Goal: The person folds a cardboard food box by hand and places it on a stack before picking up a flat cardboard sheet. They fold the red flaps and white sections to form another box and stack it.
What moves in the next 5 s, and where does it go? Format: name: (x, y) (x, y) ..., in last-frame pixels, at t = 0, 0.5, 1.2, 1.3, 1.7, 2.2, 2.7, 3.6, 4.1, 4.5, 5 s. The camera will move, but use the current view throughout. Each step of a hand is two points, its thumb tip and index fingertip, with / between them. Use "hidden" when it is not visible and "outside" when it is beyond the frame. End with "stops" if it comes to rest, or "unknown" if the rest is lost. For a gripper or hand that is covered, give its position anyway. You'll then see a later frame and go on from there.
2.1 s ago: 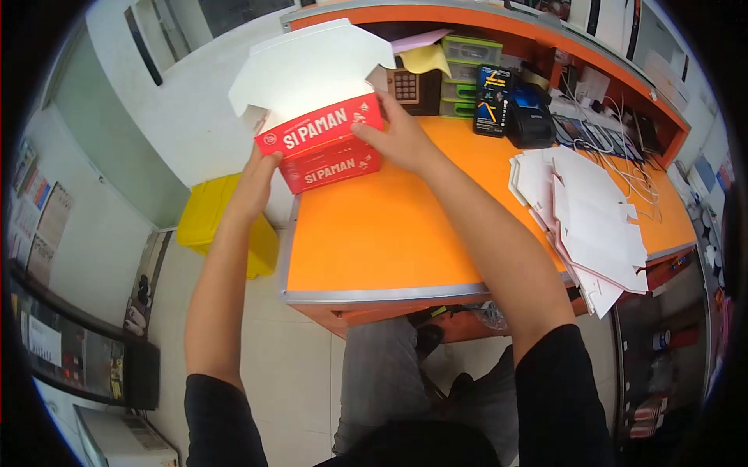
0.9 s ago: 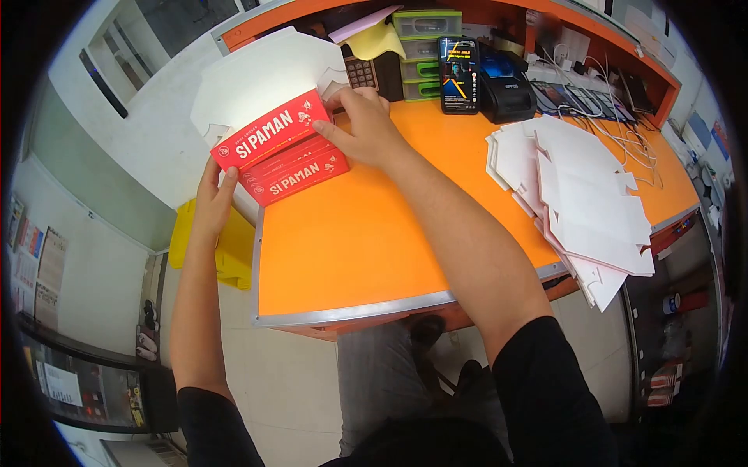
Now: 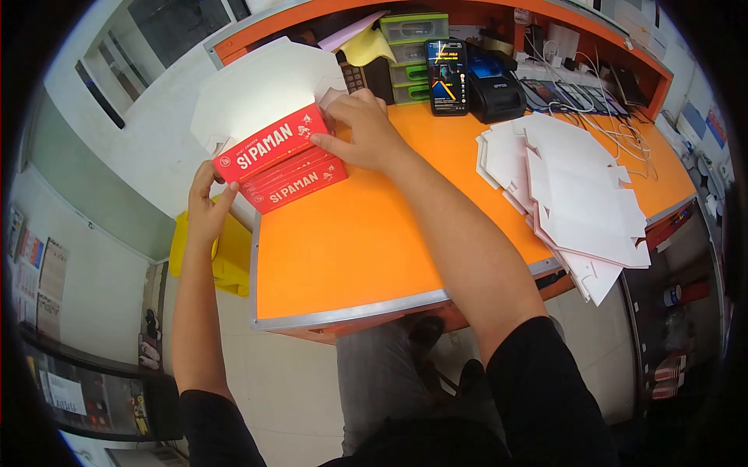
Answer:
red and white cardboard food box: (264, 117) (263, 117) (266, 116) (267, 115) (267, 117) (271, 123) (269, 132) (278, 134) stops
left hand: (236, 180)/(232, 171) (235, 181)/(232, 171) (234, 175)/(234, 156) (234, 176)/(235, 158) (231, 176)/(234, 158) (243, 175)/(234, 152) (250, 182)/(239, 164) (252, 191)/(243, 185) (230, 172)/(237, 143) (240, 164)/(234, 142) (238, 154)/(237, 142)
right hand: (314, 142)/(330, 125) (314, 145)/(335, 133) (310, 151)/(331, 142) (314, 149)/(331, 140) (322, 144)/(331, 139) (322, 154)/(309, 120) (324, 154)/(314, 125) (307, 156)/(313, 113) (316, 118)/(316, 105) (313, 117)/(319, 107) (326, 120)/(321, 106)

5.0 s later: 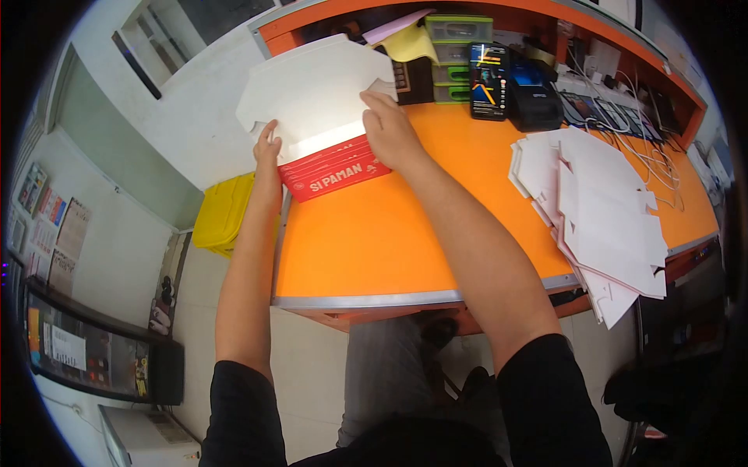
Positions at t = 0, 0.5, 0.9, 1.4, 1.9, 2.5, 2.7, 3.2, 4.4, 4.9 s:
red and white cardboard food box: (321, 120) (320, 119) (323, 119) (321, 116) (322, 116) (322, 114) (314, 116) (311, 118) (312, 114) (309, 110)
stack of nested red food boxes: (333, 167) (333, 166) (333, 166) (331, 161) (329, 162) (328, 158) (319, 160) stops
left hand: (276, 134)/(276, 122) (272, 137)/(276, 121) (272, 154)/(269, 126) (273, 150)/(274, 128) (295, 155)/(268, 133) (327, 178)/(277, 131) (312, 161)/(265, 130) (299, 156)/(259, 132) (302, 164)/(246, 146) (333, 275)/(303, 225)
right hand: (366, 110)/(362, 96) (373, 111)/(365, 96) (364, 110)/(368, 89) (347, 130)/(375, 95) (346, 150)/(375, 96) (347, 138)/(373, 97) (339, 157)/(371, 95) (345, 160)/(365, 95) (352, 157)/(380, 96) (411, 308)/(428, 232)

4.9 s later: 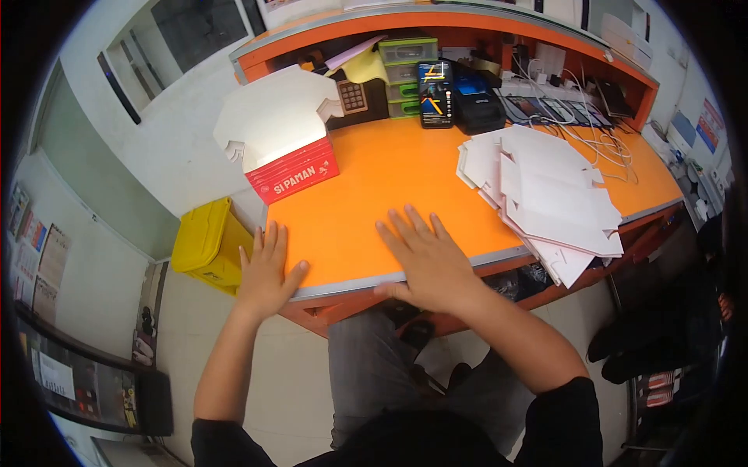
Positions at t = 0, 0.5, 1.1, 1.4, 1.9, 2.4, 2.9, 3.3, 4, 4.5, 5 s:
red and white foldable cardboard sheet: (557, 190) (557, 190) (557, 190) (557, 190) (557, 190) (557, 190) (557, 190) (563, 192) (566, 164) (672, 222) (556, 366)
left hand: (309, 269)/(280, 229) (427, 366)/(435, 344) (442, 343)/(446, 333) (406, 333)/(409, 316) (313, 442)/(312, 442) (352, 371)/(359, 370) (333, 351)/(347, 348) (443, 364)/(449, 355) (403, 314)/(410, 314) (425, 324)/(429, 320) (424, 326)/(427, 324)
right hand: (379, 287)/(386, 220) (450, 340)/(454, 327) (433, 321)/(435, 312) (530, 301)/(535, 292) (481, 460)/(491, 457) (532, 380)/(533, 381) (548, 354)/(555, 344) (543, 241)/(556, 200) (593, 165)/(581, 167) unknown

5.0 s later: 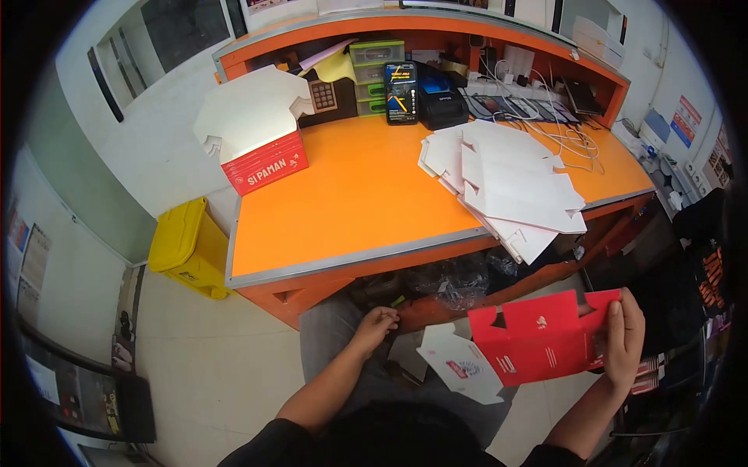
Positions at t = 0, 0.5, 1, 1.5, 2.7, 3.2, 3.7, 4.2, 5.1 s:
red and white foldable cardboard sheet: (526, 344) (469, 321) (439, 295) (408, 310) (410, 317) (415, 313) (425, 318) (430, 310) (428, 311)
left hand: (392, 313)/(396, 312) (375, 299)/(381, 305) (377, 295)/(381, 300) (400, 294)/(400, 292) (421, 322)/(414, 307) (421, 339)/(419, 306) (405, 347)/(410, 310) (413, 335)/(411, 295) (420, 333)/(412, 297)
right hand: (617, 298)/(601, 312) (552, 277)/(536, 271) (469, 304)/(464, 296) (412, 339)/(407, 339) (416, 333)/(419, 331) (418, 329)/(417, 330) (444, 303)/(446, 309) (429, 314)/(429, 316) (420, 318)/(426, 315)

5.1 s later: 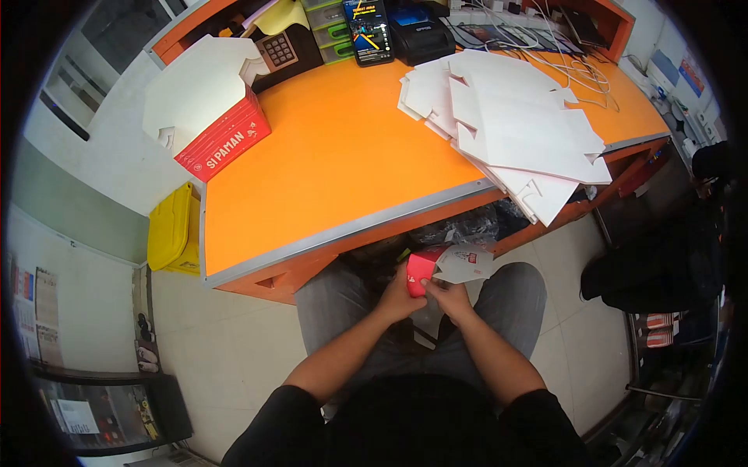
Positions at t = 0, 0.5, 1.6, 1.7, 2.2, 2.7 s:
red and white foldable cardboard sheet: (434, 267) (415, 262) (414, 272) (423, 270) (425, 266) (421, 257)
left hand: (425, 299)/(413, 259) (410, 267)/(399, 260) (387, 245)/(400, 253) (381, 243)/(394, 250) (398, 254)/(398, 243) (394, 256)/(392, 249)
right hand: (423, 282)/(430, 278) (435, 273)/(439, 271) (442, 288)/(431, 270) (442, 298)/(427, 279) (429, 299)/(415, 280) (418, 304)/(421, 291)

